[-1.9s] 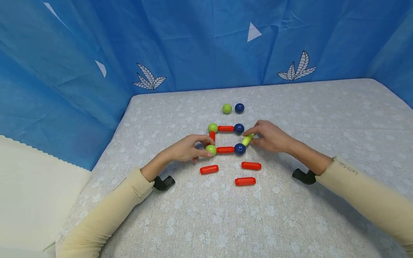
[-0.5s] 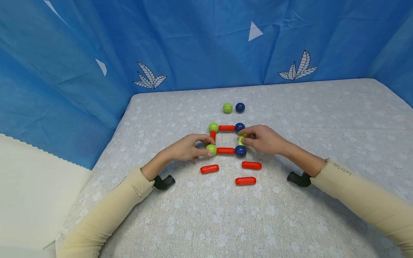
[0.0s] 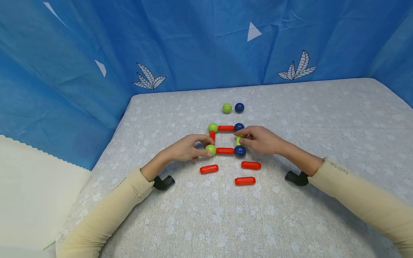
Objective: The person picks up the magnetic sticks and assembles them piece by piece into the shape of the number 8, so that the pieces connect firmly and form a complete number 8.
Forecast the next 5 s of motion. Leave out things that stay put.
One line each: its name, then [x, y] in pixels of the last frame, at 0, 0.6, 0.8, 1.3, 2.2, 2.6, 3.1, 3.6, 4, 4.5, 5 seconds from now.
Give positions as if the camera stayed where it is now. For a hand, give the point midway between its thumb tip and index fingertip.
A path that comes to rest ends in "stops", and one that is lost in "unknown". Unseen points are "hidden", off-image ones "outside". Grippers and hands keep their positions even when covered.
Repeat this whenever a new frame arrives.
red magnetic stick: [209, 169] [209, 169] [209, 169] [209, 169] [209, 169] [209, 169] [209, 169] [205, 160] [209, 162] stops
left hand: [213, 152] [213, 152] [213, 152] [213, 151] [211, 150] [211, 164] [212, 170] [207, 157] [212, 160] stops
right hand: [238, 139] [237, 139] [237, 138] [237, 138] [239, 151] stops

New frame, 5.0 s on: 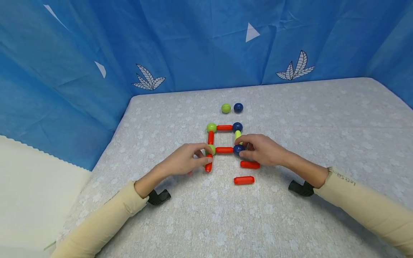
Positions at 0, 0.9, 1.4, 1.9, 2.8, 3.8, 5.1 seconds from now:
lime green ball: [226, 108] [226, 108] [227, 109] [227, 109] [210, 133] [203, 170] [208, 178]
left hand: [212, 159] [226, 104] [226, 108] [228, 106] [210, 132] [201, 171] [208, 180]

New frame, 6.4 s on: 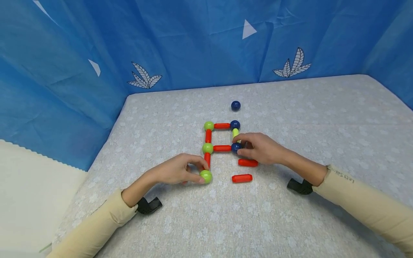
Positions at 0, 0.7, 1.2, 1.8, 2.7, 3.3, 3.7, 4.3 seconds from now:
red magnetic stick: [242, 178] [242, 178] [242, 178] [241, 176] [223, 176] stops
right hand: [235, 150] [242, 172] [241, 181] [240, 181] [222, 180] [222, 181] [224, 162] [239, 101]

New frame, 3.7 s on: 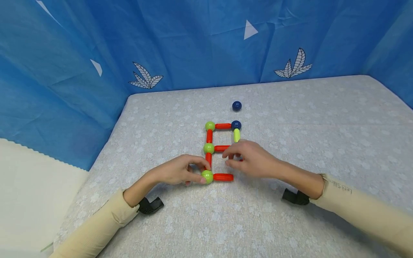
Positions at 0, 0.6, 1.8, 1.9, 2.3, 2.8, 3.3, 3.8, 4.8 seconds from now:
dark blue ball: [237, 106] [237, 106] [236, 107] [236, 107] [236, 106] [235, 121] [241, 149] [243, 170] [241, 177]
right hand: [225, 162] [240, 102] [235, 104] [235, 104] [235, 104] [234, 121] [239, 152] [243, 174] [240, 182]

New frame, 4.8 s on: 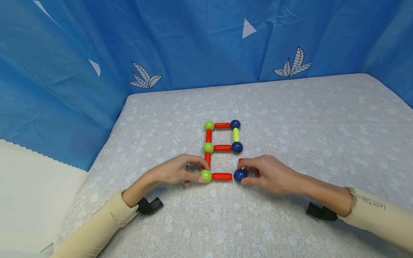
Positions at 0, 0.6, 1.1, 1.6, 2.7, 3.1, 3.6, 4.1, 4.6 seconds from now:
red magnetic stick: [242, 161] [242, 161] [242, 161] [242, 161] [250, 167] [249, 167] [246, 163] [241, 160] [237, 160]
right hand: [240, 181] [238, 181] [238, 177] [244, 165] [244, 167] [243, 169] [241, 163] [237, 160] [236, 161]

